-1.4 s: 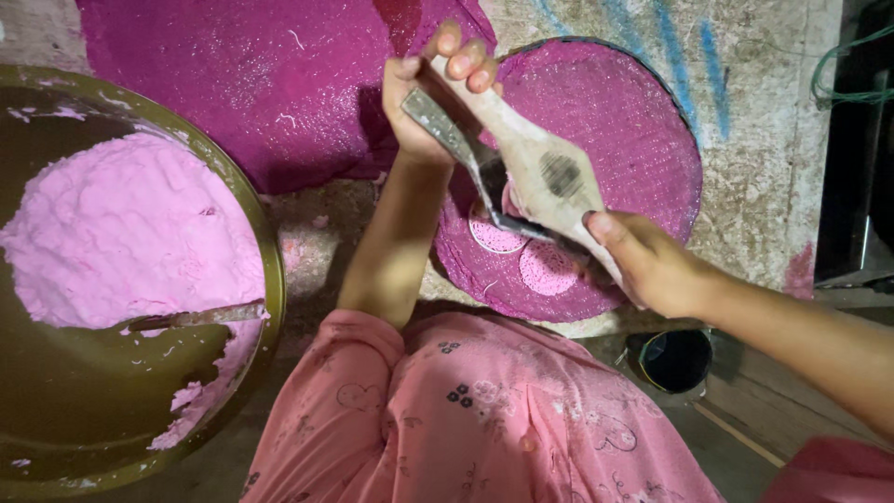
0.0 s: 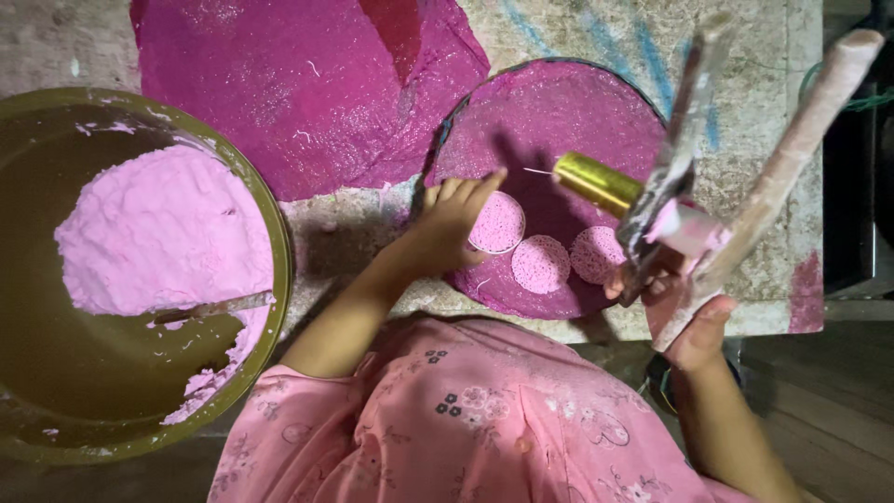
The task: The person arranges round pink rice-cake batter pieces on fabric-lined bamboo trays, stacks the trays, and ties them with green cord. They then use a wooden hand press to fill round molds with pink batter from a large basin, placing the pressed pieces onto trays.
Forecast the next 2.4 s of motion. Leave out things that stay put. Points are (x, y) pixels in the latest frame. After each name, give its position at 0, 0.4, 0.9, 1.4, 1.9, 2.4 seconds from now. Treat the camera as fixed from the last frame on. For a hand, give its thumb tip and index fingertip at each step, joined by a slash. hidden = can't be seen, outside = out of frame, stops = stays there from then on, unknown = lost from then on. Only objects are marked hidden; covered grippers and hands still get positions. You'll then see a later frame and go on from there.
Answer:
wooden hand press with brass cylinder: (694, 221) (731, 241) (710, 235) (580, 192) (512, 174) (525, 163)
white ring mold: (494, 222) (504, 143) (493, 190) (489, 207) stops
round bamboo tray lined with magenta fabric: (550, 187) (559, 187) (566, 197) stops
left hand: (487, 260)/(495, 170) (474, 146)/(441, 77) (465, 229)/(486, 212) (444, 114)/(506, 79) (357, 82)/(402, 106) (398, 73)/(432, 100)
right hand: (735, 304)/(652, 237) (758, 329)/(691, 276) (746, 320)/(668, 263) (645, 250)/(598, 254) (573, 193)/(573, 231) (578, 187)/(584, 208)

